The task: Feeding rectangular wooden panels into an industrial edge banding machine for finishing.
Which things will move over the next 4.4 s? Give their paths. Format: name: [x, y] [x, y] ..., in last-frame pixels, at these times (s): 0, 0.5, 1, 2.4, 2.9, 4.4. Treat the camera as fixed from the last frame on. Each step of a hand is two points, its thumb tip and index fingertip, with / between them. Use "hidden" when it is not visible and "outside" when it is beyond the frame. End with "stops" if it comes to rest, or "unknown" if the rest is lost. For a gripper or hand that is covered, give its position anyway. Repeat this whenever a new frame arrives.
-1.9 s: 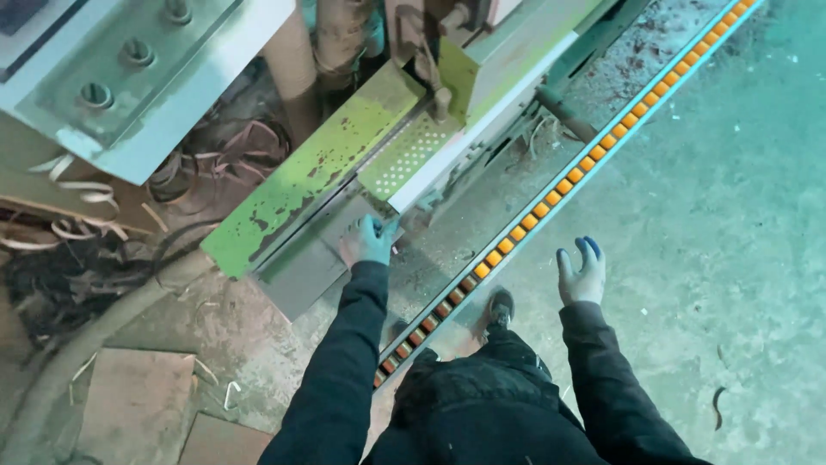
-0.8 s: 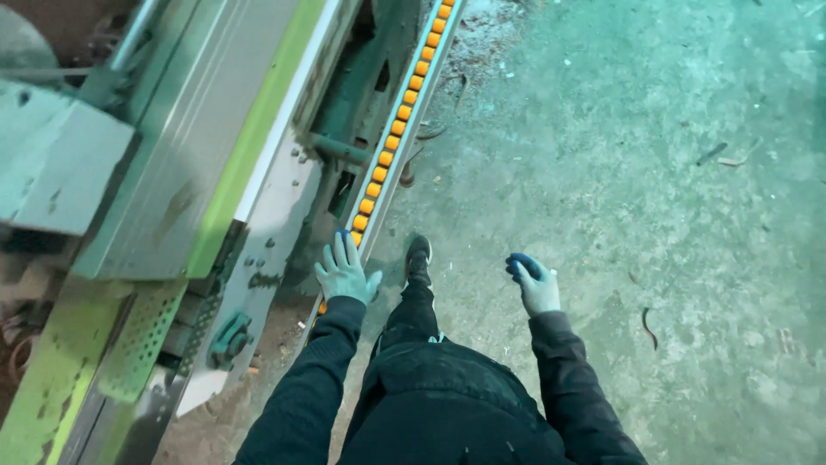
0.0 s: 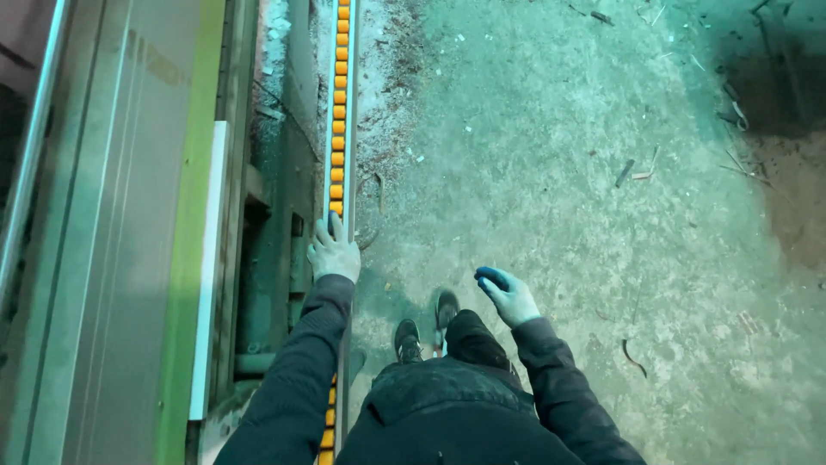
left hand: [356, 243]/[333, 214] [355, 119]/[340, 84] [366, 38]/[347, 12] outside outside outside
right hand: [479, 277]/[477, 266] [525, 139]/[523, 136] [500, 2]/[495, 7] outside outside outside

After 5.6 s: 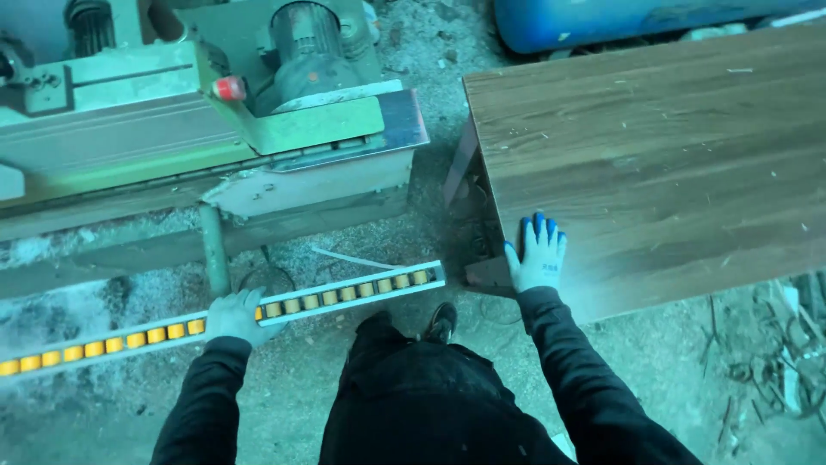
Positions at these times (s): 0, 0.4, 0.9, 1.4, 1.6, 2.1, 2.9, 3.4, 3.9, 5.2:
white rectangular wooden panel: [28, 217] [28, 217] [28, 217] [28, 217] [28, 217] [28, 217] [28, 217] [28, 217] [28, 217] [414, 251]
left hand: [282, 325]/[264, 287] [295, 328]/[278, 293] [296, 326]/[280, 293] [301, 323]/[284, 290] [300, 322]/[283, 291] [301, 326]/[285, 293] [303, 327]/[286, 296] [303, 326]/[287, 295] [305, 324]/[287, 293] [308, 420]/[291, 420]
right hand: [504, 243]/[525, 219] [499, 234]/[523, 205] [501, 216]/[525, 190] [501, 216]/[528, 191] [503, 215]/[528, 192] [510, 213]/[531, 193] [511, 216]/[531, 195] [513, 217]/[532, 196] [514, 214]/[534, 194] [448, 292]/[429, 227]

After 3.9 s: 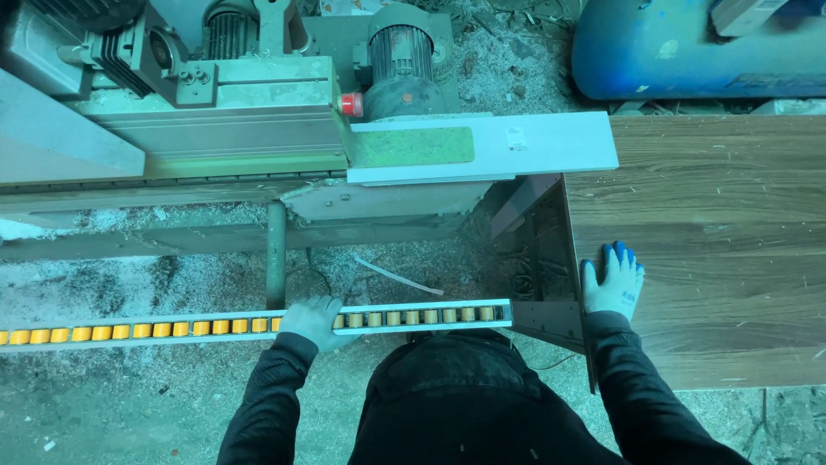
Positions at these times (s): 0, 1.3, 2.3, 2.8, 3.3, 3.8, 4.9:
white rectangular wooden panel: [483, 146] [488, 278] outside outside outside outside outside
left hand: [355, 337]/[341, 303] [342, 437]/[323, 433] outside outside outside outside outside
right hand: [584, 260]/[608, 243] [513, 332]/[506, 262] outside outside outside outside outside

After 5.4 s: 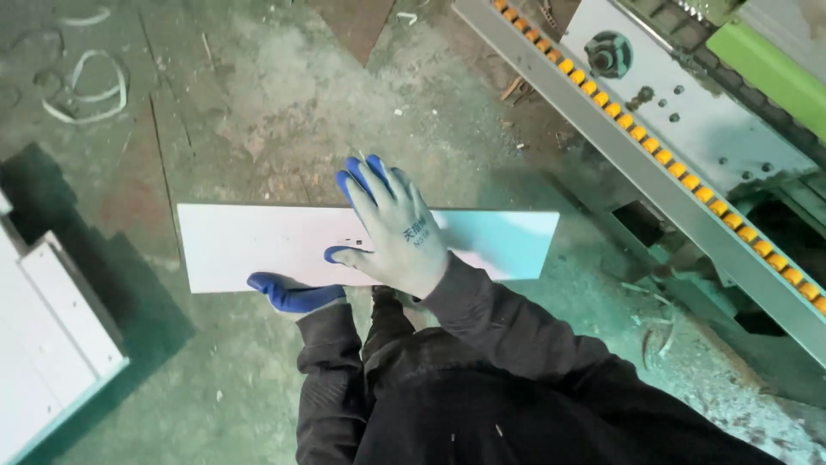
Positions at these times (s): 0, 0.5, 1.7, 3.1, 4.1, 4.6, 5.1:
white rectangular wooden panel: [361, 245] outside [559, 2] [613, 42] [659, 198] stops
left hand: [233, 276]/[236, 258] outside outside outside [559, 130]/[596, 119] [608, 175]/[649, 180] [716, 281]/[763, 290]
right hand: [324, 257]/[343, 175] [554, 191]/[577, 202] [587, 54]/[609, 87] [634, 33]/[692, 54] [540, 221]/[555, 250] [549, 246]/[552, 260] [643, 326]/[638, 342]

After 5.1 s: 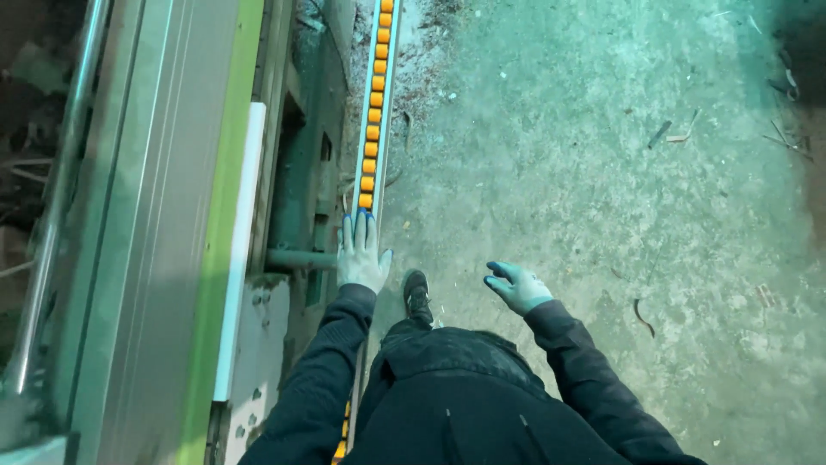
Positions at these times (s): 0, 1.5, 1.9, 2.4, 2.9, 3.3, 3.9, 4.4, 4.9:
left hand: [392, 252]/[372, 218] outside outside outside outside outside outside outside outside
right hand: [482, 279]/[486, 264] outside outside outside outside outside outside outside outside

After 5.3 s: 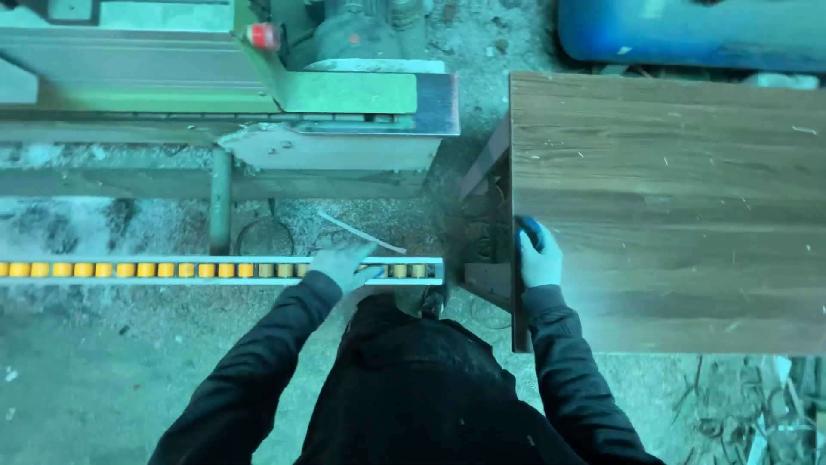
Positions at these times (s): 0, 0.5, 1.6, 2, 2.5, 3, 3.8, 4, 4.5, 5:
left hand: [378, 269]/[376, 240] [289, 242]/[278, 251] [269, 235]/[263, 253] stops
right hand: [518, 232]/[526, 216] [510, 203]/[518, 184] [520, 198]/[531, 182] [522, 197]/[532, 181] [521, 197]/[532, 181] [522, 197]/[533, 181] [524, 197]/[534, 181] [524, 197]/[534, 181] [524, 197]/[534, 181] [487, 157]/[485, 158]

